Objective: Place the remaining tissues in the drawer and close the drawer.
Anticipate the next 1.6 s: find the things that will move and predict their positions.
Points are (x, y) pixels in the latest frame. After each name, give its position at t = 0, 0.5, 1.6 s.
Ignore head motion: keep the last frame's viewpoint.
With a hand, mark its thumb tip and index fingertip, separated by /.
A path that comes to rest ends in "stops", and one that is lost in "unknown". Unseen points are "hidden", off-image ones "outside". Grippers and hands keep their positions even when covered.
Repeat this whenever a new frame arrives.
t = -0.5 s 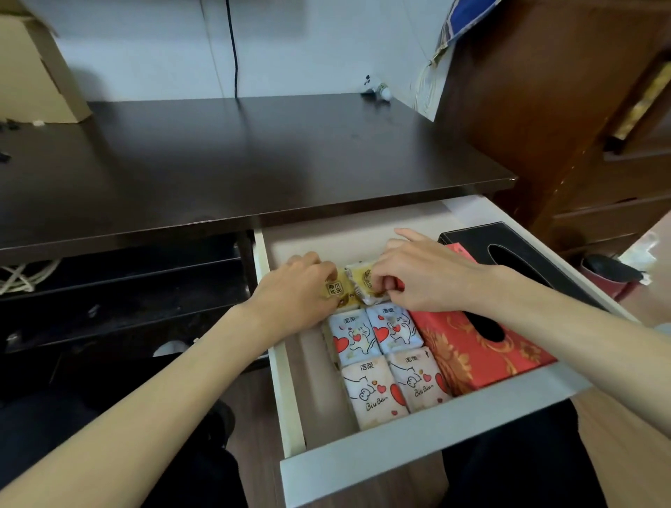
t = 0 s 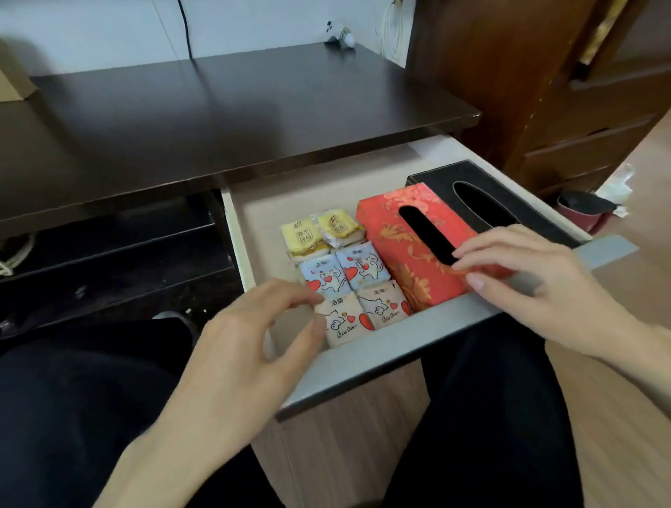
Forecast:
drawer with silver-edged front: (393, 257) (403, 251) (365, 208)
left hand: (321, 323)/(329, 300) (354, 372)/(341, 335) (306, 295)/(246, 261)
right hand: (470, 273)/(455, 271) (481, 298)/(479, 289) (470, 206)/(510, 182)

